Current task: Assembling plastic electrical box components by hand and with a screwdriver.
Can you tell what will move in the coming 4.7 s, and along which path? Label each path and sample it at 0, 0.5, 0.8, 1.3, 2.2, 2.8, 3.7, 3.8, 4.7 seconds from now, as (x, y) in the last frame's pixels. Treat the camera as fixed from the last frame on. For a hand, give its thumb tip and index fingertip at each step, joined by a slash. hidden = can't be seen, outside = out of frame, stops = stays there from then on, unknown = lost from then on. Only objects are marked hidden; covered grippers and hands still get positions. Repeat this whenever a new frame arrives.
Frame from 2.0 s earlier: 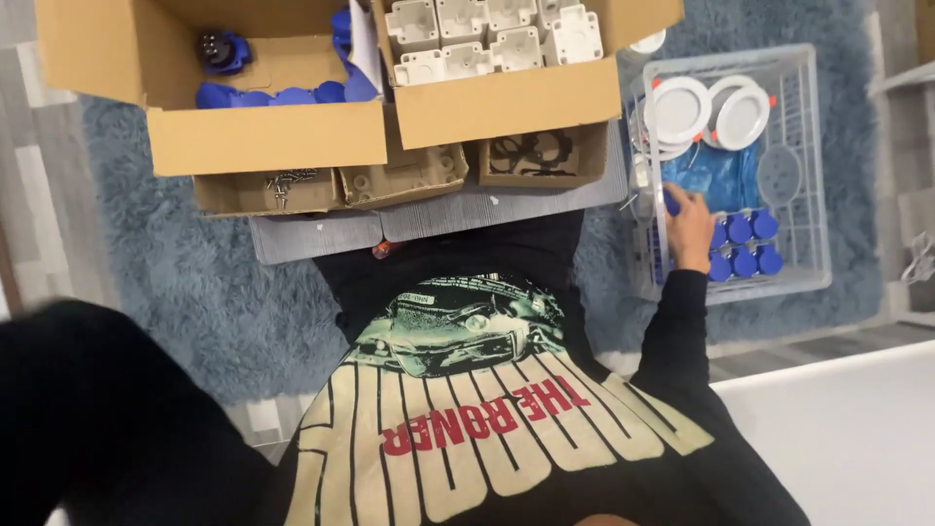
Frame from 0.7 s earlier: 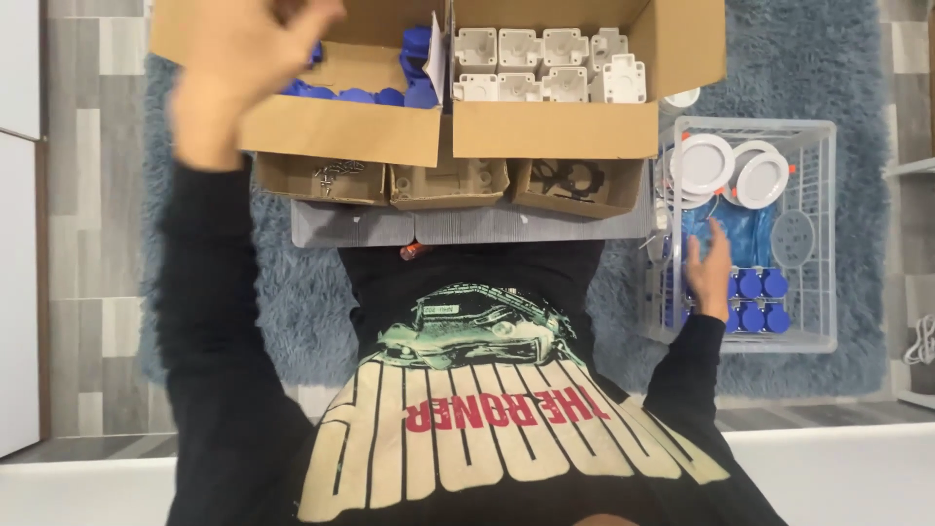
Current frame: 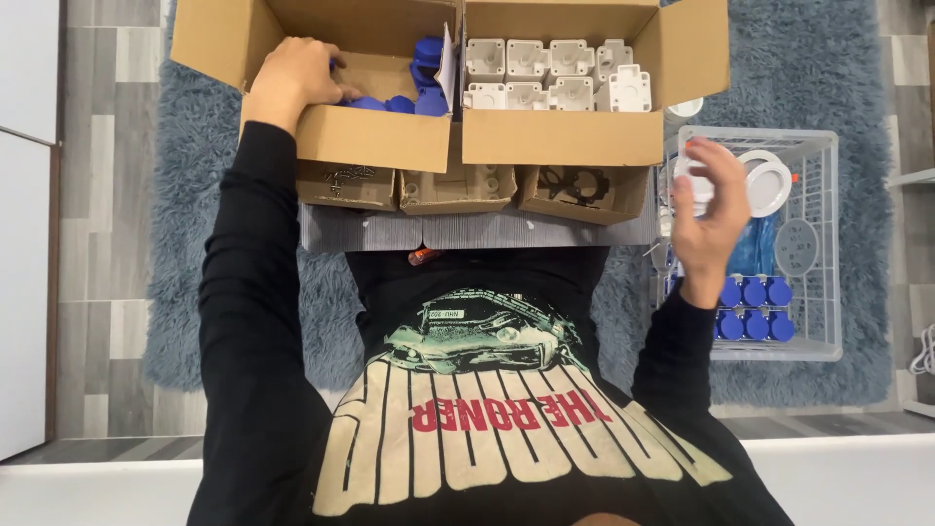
blue socket cover with black terminal core: (323, 53) (325, 56) (324, 59) (363, 38) (485, 243) (482, 238) (487, 235) stops
left hand: (353, 97)/(337, 58) (330, 77)/(312, 42) (301, 64)/(306, 31) (365, 56)/(355, 15) (501, 260)/(498, 238) (495, 262)/(494, 228) (492, 255)/(485, 221) (492, 255)/(485, 221) (500, 257)/(489, 219)
right hand: (680, 178)/(694, 149) (537, 221)/(531, 193) (519, 208)/(518, 184) (491, 211)/(487, 189) (563, 179)/(576, 194) (549, 173)/(568, 179) (573, 194)/(578, 162) (573, 191)/(578, 162) (607, 205)/(603, 196)

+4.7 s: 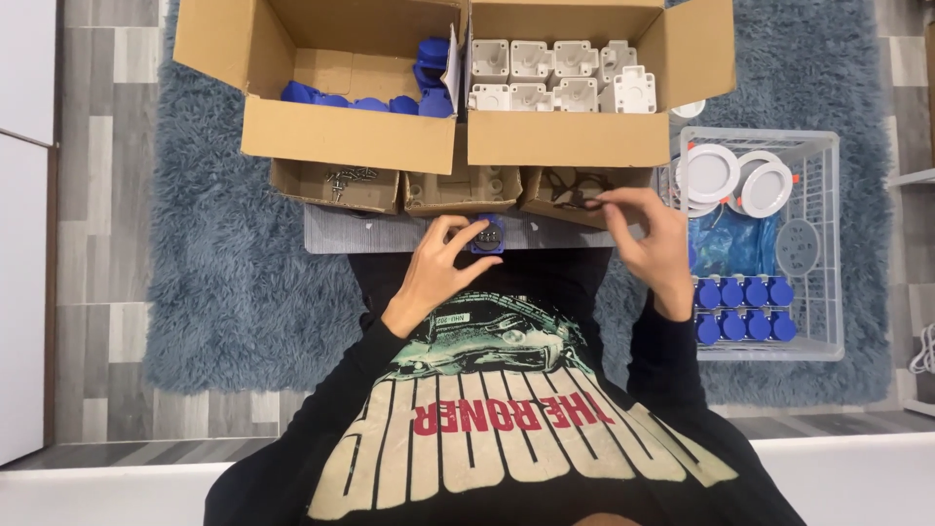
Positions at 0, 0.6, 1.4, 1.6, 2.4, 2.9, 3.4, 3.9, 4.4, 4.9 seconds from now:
black rubber gasket: (583, 202) (497, 248) (494, 247) (495, 244) (489, 232) (491, 241) (489, 242) (487, 239) (486, 239) (474, 244)
left hand: (498, 260)/(487, 223) (486, 256)/(491, 251) (487, 256)/(490, 257) (483, 253)/(486, 253) (474, 238)/(479, 239) (479, 245)/(481, 247) (477, 249)/(477, 251) (484, 260)/(470, 229) (483, 256)/(467, 221) (480, 265)/(470, 217)
right hand: (603, 208)/(599, 198) (524, 252)/(517, 244) (514, 260)/(513, 253) (514, 257)/(514, 252) (504, 236)/(501, 233) (505, 241)/(502, 240) (506, 246)/(501, 245) (508, 254)/(505, 251) (504, 255)/(501, 251) (574, 133)/(594, 118)

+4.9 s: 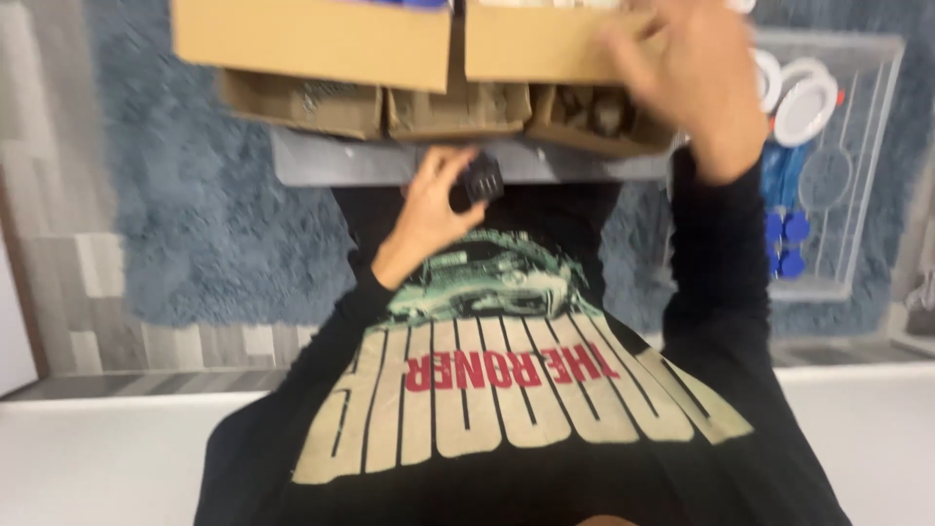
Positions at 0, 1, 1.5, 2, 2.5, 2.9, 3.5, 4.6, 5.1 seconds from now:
blue socket cover with black terminal core: (481, 178) (464, 178) (491, 209) (490, 211) (480, 218) (475, 228) (472, 223) (461, 206) (468, 210)
white plastic housing: hidden (608, 64) (523, 201) (522, 205) (514, 210) (500, 213) (491, 206) (481, 193) (472, 187)
left hand: (483, 205)/(474, 149) (470, 205)/(457, 142) (499, 234)/(499, 191) (491, 236)/(494, 201) (489, 242)/(490, 174) (485, 246)/(496, 175) (491, 244)/(489, 178) (487, 212)/(482, 170) (501, 218)/(480, 172)
right hand: (603, 48)/(630, 28) (593, 101)/(662, 22) (509, 232)/(511, 173) (509, 229)/(507, 179) (502, 239)/(503, 190) (499, 245)/(496, 203) (499, 268)/(492, 190) (526, 231)/(498, 178) (490, 227)/(477, 179)

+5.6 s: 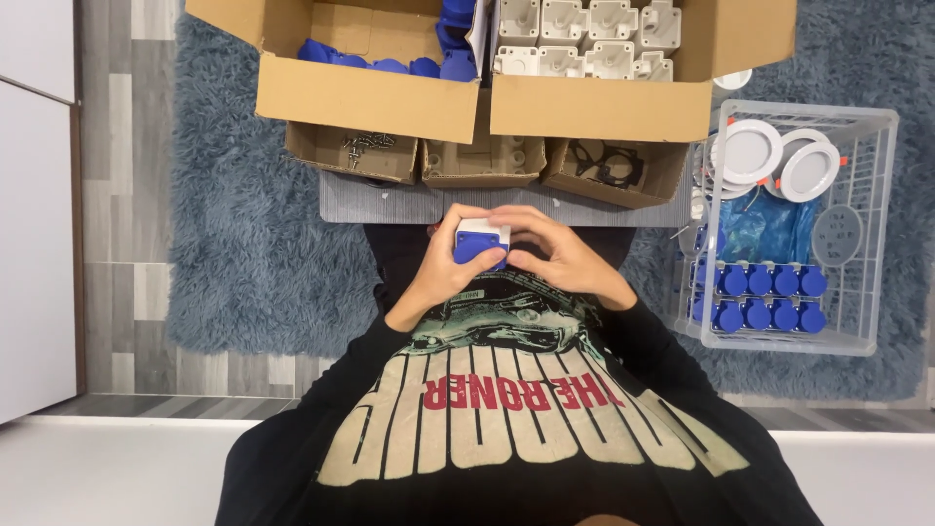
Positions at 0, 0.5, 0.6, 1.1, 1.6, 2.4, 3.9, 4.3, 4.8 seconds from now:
blue socket cover with black terminal core: (479, 248) (458, 241) (450, 233) (432, 223) (443, 225) (451, 231) (458, 233) (471, 245) (493, 255)
white plastic housing: (486, 229) (482, 230) (475, 223) (460, 212) (469, 218) (478, 223) (478, 220) (476, 224) (491, 227)
left hand: (503, 254)/(488, 216) (484, 236)/(478, 207) (473, 230)/(471, 205) (455, 219)/(452, 197) (454, 214)/(459, 198) (465, 220)/(469, 203) (477, 229)/(474, 201) (501, 252)/(481, 212) (521, 260)/(495, 212)
right hand: (508, 256)/(492, 216) (534, 192)/(522, 173) (528, 188)/(516, 169) (476, 168)/(468, 148) (435, 164)/(456, 174) (450, 170)/(459, 171) (501, 235)/(499, 226) (499, 237)/(502, 228) (522, 215)/(506, 234)

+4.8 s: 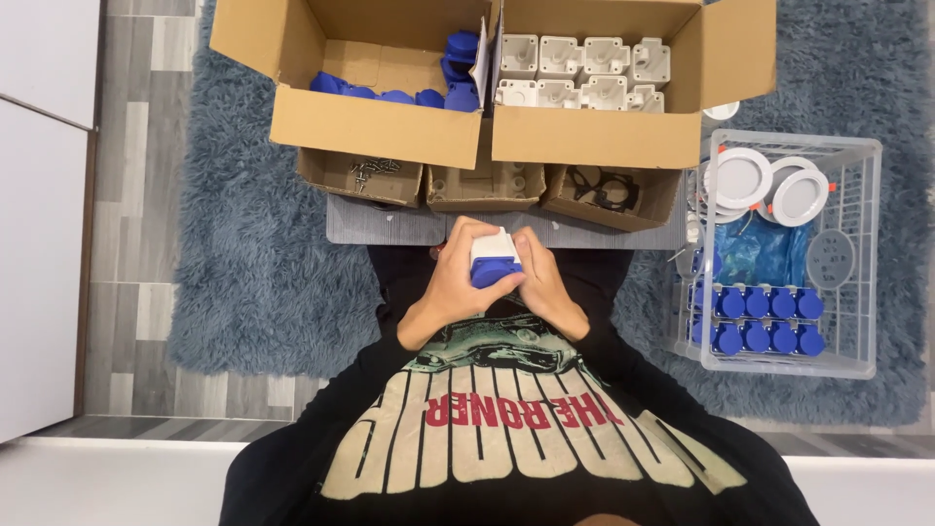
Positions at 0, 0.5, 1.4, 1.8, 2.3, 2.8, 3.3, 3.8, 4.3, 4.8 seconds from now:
blue socket cover with black terminal core: (495, 272) (463, 257) (478, 242) (479, 232) (482, 235) (478, 239) (488, 236) stops
white plastic housing: (494, 245) (470, 236) (488, 238) (481, 242) (480, 248) (479, 250) (486, 248) stops
orange-handled screwdriver: (435, 253) hidden hidden (510, 282) (540, 224) (418, 173) (444, 159) (504, 157) (518, 153) (532, 150)
left hand: (522, 278)/(498, 231) (491, 261)/(474, 224) (496, 262)/(482, 219) (496, 256)/(476, 211) (496, 254)/(470, 215) (496, 258)/(463, 216) (433, 226)/(406, 200) (394, 167)/(394, 149) (397, 162)/(399, 154) (401, 160)/(400, 153)
right hand: (523, 235)/(508, 253) (502, 266)/(495, 274) (479, 269)/(488, 270) (514, 292)/(500, 271) (583, 240)/(613, 205) (426, 187)/(434, 163) (457, 169)/(468, 142) (545, 153)/(563, 132) (568, 145)/(584, 128) (585, 141)/(601, 124)

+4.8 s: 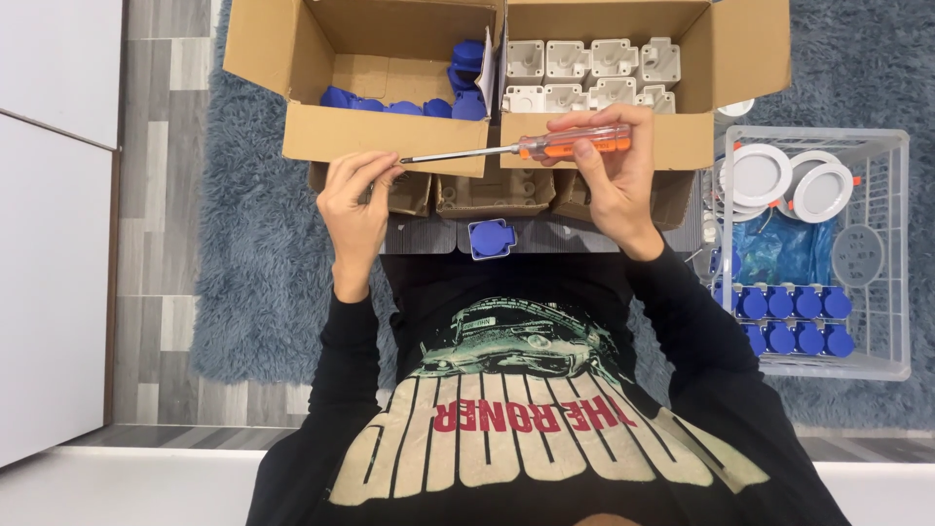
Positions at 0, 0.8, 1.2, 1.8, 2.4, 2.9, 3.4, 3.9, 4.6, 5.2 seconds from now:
orange-handled screwdriver: (529, 148) (582, 172) (582, 171) (538, 175) (526, 179) (519, 182) (518, 183) (519, 181) (513, 183) (511, 189)
small metal screw: (399, 162) (463, 204) (506, 208) (500, 213) hidden hidden hidden hidden hidden hidden
left hand: (403, 163)/(401, 156) (465, 212)/(463, 194) (504, 243)/(486, 207) (507, 246)/(492, 222) stops
right hand: (584, 137)/(599, 119) (606, 173)/(652, 115) (611, 163)/(653, 115) (550, 181)/(549, 115) (500, 188)/(511, 117) (507, 191)/(492, 138) (525, 191)/(482, 131) (478, 189)/(494, 128) (485, 187)/(488, 144) (517, 207)/(482, 149)

